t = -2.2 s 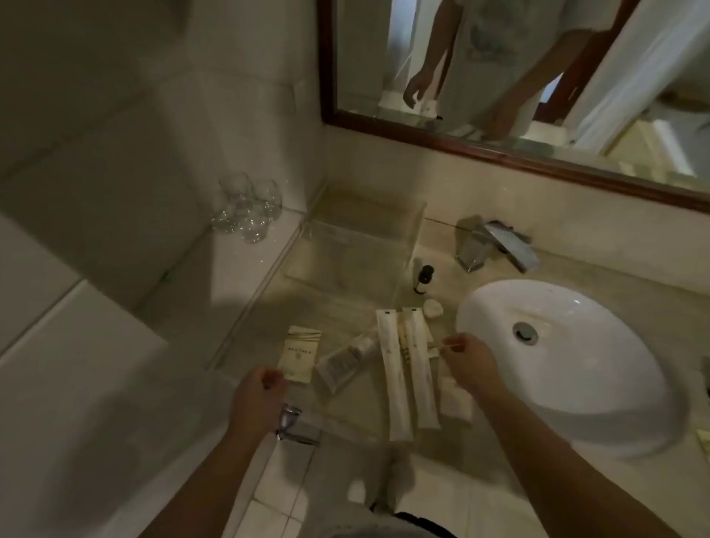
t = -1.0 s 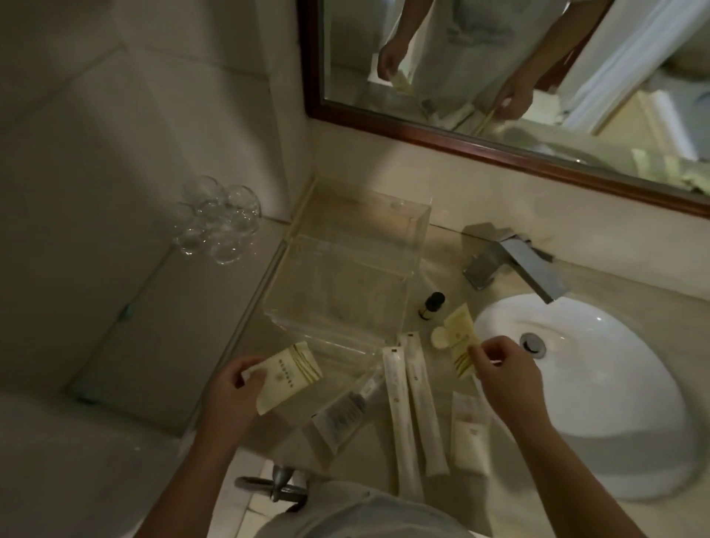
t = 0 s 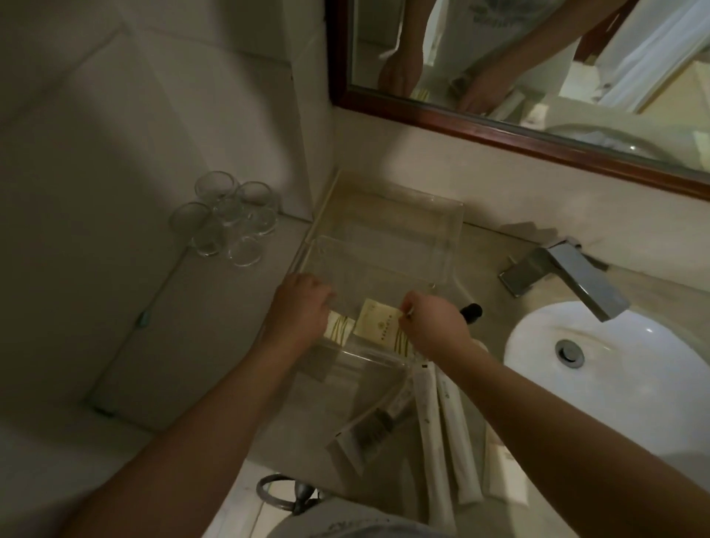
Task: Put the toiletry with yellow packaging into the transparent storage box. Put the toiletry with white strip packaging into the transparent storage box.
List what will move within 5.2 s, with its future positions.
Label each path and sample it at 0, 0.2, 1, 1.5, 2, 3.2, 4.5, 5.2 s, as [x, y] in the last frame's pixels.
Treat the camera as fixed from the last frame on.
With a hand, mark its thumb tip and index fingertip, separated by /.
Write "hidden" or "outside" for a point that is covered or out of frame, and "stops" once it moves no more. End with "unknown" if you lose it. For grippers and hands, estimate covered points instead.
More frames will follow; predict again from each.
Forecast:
small yellow sachet: [336, 327] [347, 328] [317, 305] [328, 308] stops
small yellow sachet: [383, 326] [381, 323] [363, 322] [381, 326] stops
long white strip packet: [433, 440] [433, 440] [433, 440] [433, 440] [429, 445] [362, 330] [371, 273] [366, 272]
long white strip packet: [457, 433] [457, 433] [457, 433] [457, 433] [454, 420] [442, 350] [418, 310] [355, 285]
left hand: [323, 306]/[328, 295] [343, 327]/[345, 322] [354, 340]/[348, 313] [355, 349]/[354, 320] [434, 443]/[424, 440] [369, 328]/[360, 322] [373, 275]/[382, 272] [311, 271]/[308, 268]
right hand: [404, 313]/[406, 313] [401, 311]/[405, 303] [378, 328]/[374, 308] [412, 331]/[411, 319] [446, 419]/[458, 413] [432, 348]/[441, 348] [429, 327]/[426, 322] [378, 286]/[377, 280]

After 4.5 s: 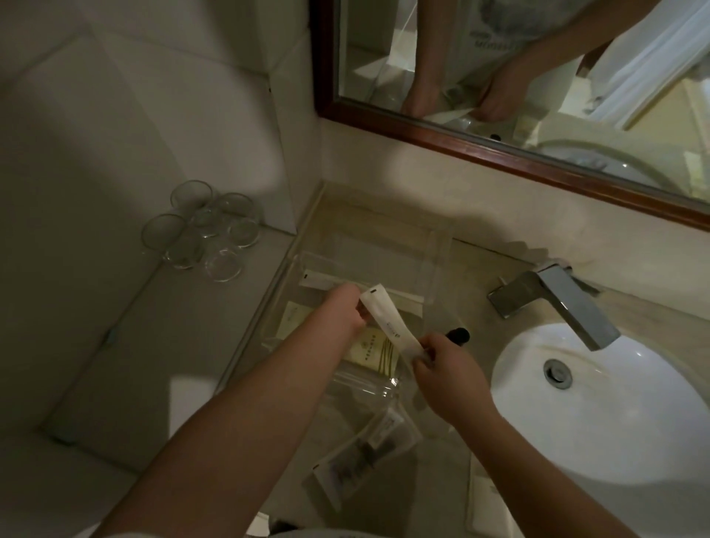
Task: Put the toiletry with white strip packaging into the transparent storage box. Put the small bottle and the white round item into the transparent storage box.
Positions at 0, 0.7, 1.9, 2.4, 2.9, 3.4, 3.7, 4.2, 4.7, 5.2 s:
long white strip packet: [404, 335] [340, 305] [350, 308] stops
small bottle with black cap: [456, 337] [456, 337] [456, 337] [456, 337] [456, 337] [455, 339] [452, 332] [317, 301] [311, 301] [312, 307]
small white round soap: [463, 375] [463, 375] [463, 375] [463, 375] [463, 375] [463, 376] [457, 372] [419, 353] [360, 324] [353, 326]
left hand: [358, 294]/[368, 291] [293, 290]/[290, 286] [310, 314]/[315, 298] [369, 381]/[376, 375] [447, 401]/[449, 380] [465, 348]/[460, 321] [464, 344]/[456, 327] [332, 309]/[321, 297] [304, 305]/[311, 287] [306, 309]/[311, 293]
right hand: [414, 354]/[411, 347] [363, 307]/[363, 301] [385, 322]/[368, 307] [480, 408]/[476, 401] [487, 452]/[501, 429] [466, 383]/[475, 355] [452, 374]/[461, 357] [406, 361]/[414, 337] [352, 337]/[356, 307] [348, 340]/[349, 312]

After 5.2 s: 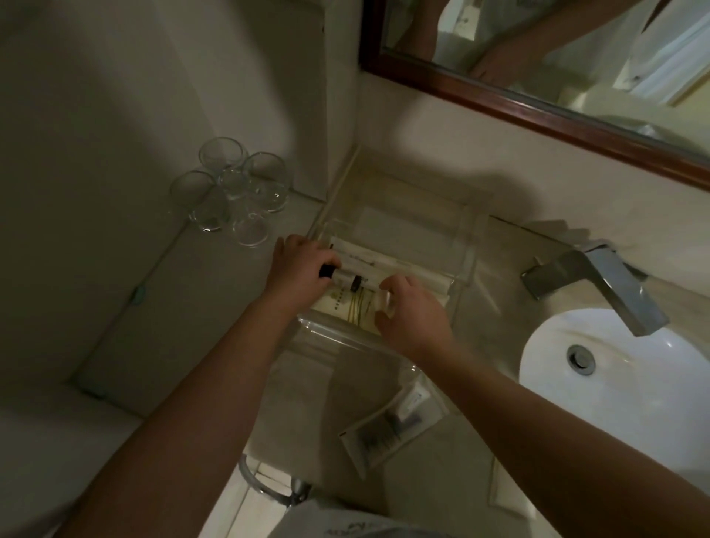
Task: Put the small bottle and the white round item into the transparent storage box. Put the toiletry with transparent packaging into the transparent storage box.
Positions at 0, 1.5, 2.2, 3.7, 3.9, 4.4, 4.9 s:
small white round soap: [384, 298] [345, 253] [341, 251] stops
transparent razor kit packet: [394, 424] [394, 424] [394, 424] [387, 376] [400, 332] [386, 323] [390, 325]
left hand: [335, 279]/[341, 263] [338, 263]/[338, 237] [345, 262]/[341, 240] [405, 387]/[394, 369] [367, 327]/[356, 316] [349, 313]/[346, 309] [358, 317]/[349, 300]
right hand: [379, 313]/[380, 284] [365, 244]/[355, 252] [432, 278]/[419, 288] [405, 409]/[407, 402] [431, 354]/[432, 361] [417, 320]/[418, 323] [423, 316]/[423, 320]

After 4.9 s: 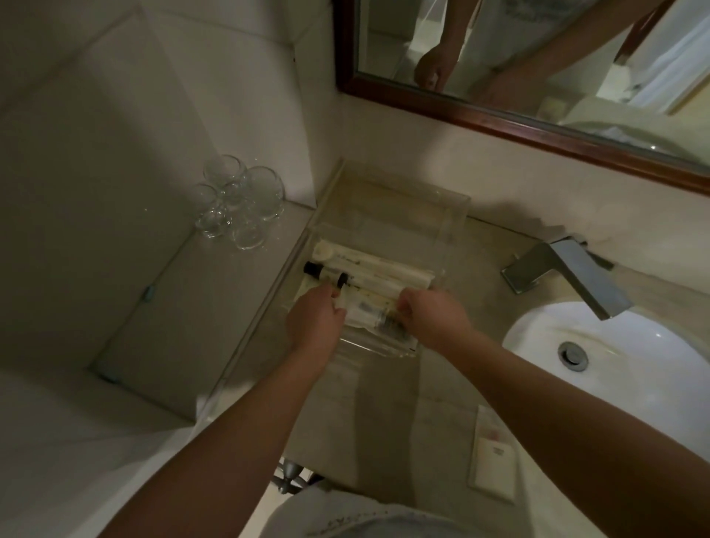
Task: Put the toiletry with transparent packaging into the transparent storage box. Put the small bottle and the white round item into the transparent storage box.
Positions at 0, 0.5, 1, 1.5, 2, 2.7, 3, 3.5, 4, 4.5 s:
transparent razor kit packet: [372, 315] [390, 323] [379, 320] stops
clear packet with white card: [494, 457] [494, 457] [494, 457] [488, 444] [372, 336] [312, 295] [320, 300] [328, 304] stops
left hand: [342, 308]/[334, 293] [383, 343]/[383, 306] [401, 367]/[417, 321] [411, 370]/[413, 317] [362, 327]/[354, 329] [336, 332]/[337, 301] [334, 332]/[330, 295] [394, 356]/[381, 308] outside outside
right hand: [402, 307]/[403, 311] [395, 325]/[399, 305] [473, 386]/[489, 363] [477, 439]/[482, 401] [370, 329]/[374, 290] [351, 296]/[345, 296] [357, 300]/[352, 292] [437, 357]/[447, 343] outside outside

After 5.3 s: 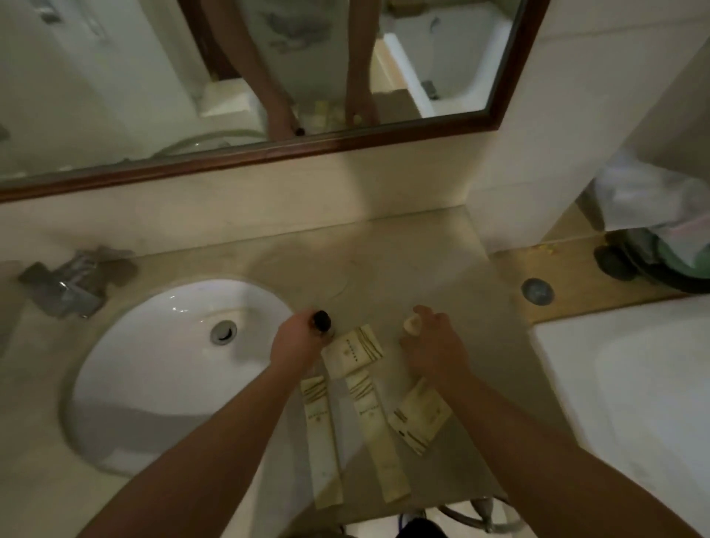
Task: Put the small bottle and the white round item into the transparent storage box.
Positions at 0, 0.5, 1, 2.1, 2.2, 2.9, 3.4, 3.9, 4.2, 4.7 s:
small bottle with black cap: [322, 324] [301, 319] outside outside outside outside outside outside stops
small white round soap: [413, 325] [379, 318] outside outside outside outside outside outside stops
left hand: [332, 332]/[325, 324] [319, 323]/[307, 328] outside outside outside outside outside outside outside outside
right hand: [402, 337]/[414, 311] [374, 325]/[378, 308] outside outside outside outside outside outside outside [6, 399]/[44, 376]

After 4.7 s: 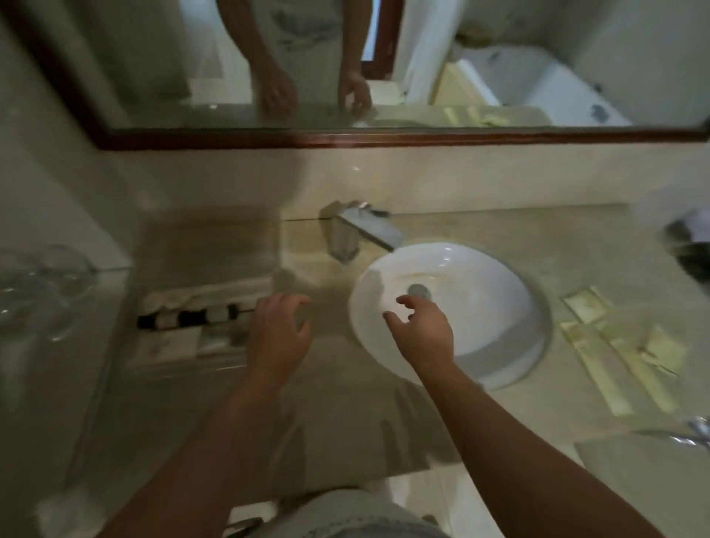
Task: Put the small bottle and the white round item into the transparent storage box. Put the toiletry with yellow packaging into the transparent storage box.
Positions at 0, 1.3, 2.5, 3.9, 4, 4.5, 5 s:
long yellow packet: [596, 367] [627, 380] [368, 519] [185, 348] [184, 350] stops
long yellow packet: [638, 367] [680, 352] [410, 479] [161, 317] [155, 321] [146, 328] [147, 328]
left hand: [305, 324]/[305, 304] [589, 353]/[593, 342] [322, 534]/[318, 524] [145, 347]/[131, 346] [147, 348]/[126, 345] [181, 372]/[167, 338] [190, 381]/[162, 342]
right hand: [386, 310]/[398, 297] [636, 372]/[648, 358] [391, 429]/[371, 417] [212, 313]/[198, 314] [207, 314]/[193, 317] [203, 319]/[194, 316] [205, 341]/[201, 320]

